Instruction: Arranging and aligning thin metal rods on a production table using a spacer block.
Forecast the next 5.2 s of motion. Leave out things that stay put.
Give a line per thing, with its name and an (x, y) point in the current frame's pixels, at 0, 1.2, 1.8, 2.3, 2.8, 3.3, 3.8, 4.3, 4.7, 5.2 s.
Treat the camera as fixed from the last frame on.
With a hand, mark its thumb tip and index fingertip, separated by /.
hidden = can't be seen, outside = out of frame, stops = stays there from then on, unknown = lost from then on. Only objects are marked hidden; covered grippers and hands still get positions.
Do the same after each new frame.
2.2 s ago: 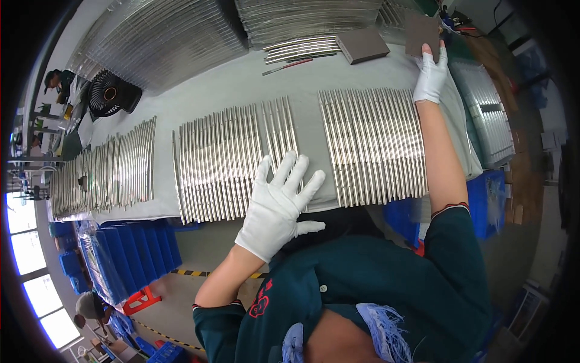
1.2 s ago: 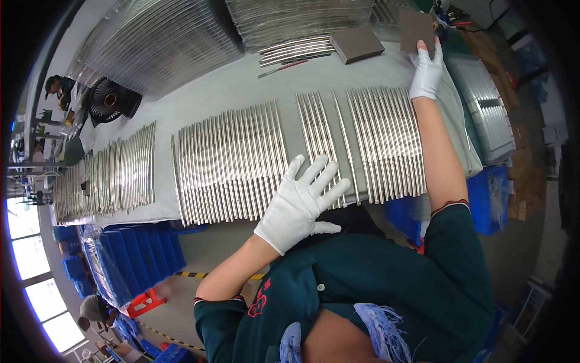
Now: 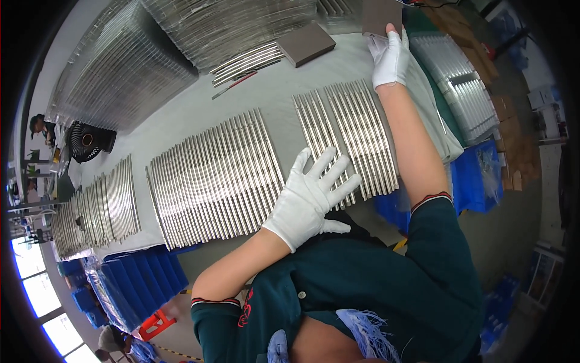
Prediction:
brown rectangular block: (382, 16) (378, 13) (379, 4) (374, 114) (358, 115) (368, 108) (368, 103) (364, 6) (382, 10) (377, 11)
bunch of thin metal rods: (326, 141) (321, 151) (299, 149) stops
left hand: (346, 229)/(354, 175) (350, 222)/(353, 167) (368, 198)/(354, 139) (373, 195)/(354, 138) (373, 194)/(356, 140) (373, 193)/(355, 139) (383, 185)/(358, 133) (379, 190)/(361, 138) (386, 207)/(400, 160) (375, 225)/(383, 165)
right hand: (388, 26)/(395, 22) (385, 22)/(391, 17) (383, 11)/(393, 1) (386, 126)/(365, 99) (382, 124)/(359, 99) (393, 123)/(372, 94) (391, 114)/(371, 85) (370, 18)/outside (388, 18)/(397, 11) (379, 18)/(393, 8)

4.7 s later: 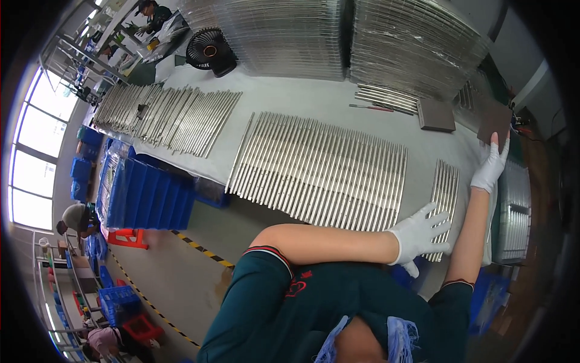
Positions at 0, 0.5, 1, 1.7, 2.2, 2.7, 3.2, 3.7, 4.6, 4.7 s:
brown rectangular block: (495, 123) (492, 123) (498, 126) (488, 124) (488, 126) (484, 124) (482, 124) stops
bunch of thin metal rods: (443, 207) (451, 213) (439, 203) (421, 195) (420, 197) (431, 201) (419, 198) (442, 209) stops
left hand: (416, 273)/(447, 243) (403, 281)/(436, 239) (403, 283)/(429, 240) (404, 271)/(429, 239) (393, 269)/(417, 225) (410, 280)/(437, 237) (387, 279)/(414, 230) (387, 277)/(415, 230) (374, 272)/(401, 226) (370, 270)/(398, 225)
right hand: (497, 133)/(504, 129) (492, 129)/(503, 126) (497, 135)/(501, 130) (488, 132)/(497, 130) (489, 132)/(498, 130) (485, 131)/(495, 129) stops

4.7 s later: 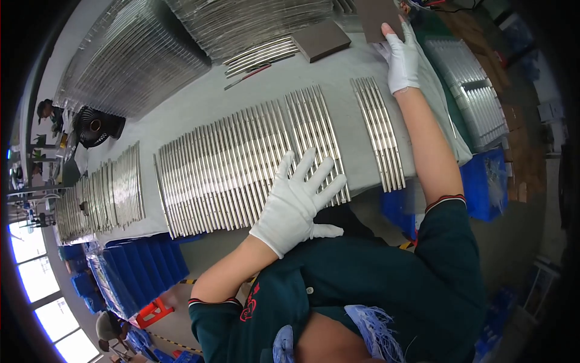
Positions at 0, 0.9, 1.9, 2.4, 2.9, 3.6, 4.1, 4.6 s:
bunch of thin metal rods: (317, 141) (351, 138) stops
bunch of thin metal rods: (276, 152) (279, 153) (289, 153) (321, 146) stops
bunch of thin metal rods: hidden (252, 161) (252, 161) (252, 161) (269, 153) (258, 161) (288, 155) (288, 155)
left hand: (340, 233)/(341, 174) (302, 227)/(294, 175) (310, 235)/(306, 184) (315, 230)/(302, 176) (315, 231)/(306, 179) (292, 235)/(276, 187) (300, 229)/(278, 175) (280, 229)/(257, 182)

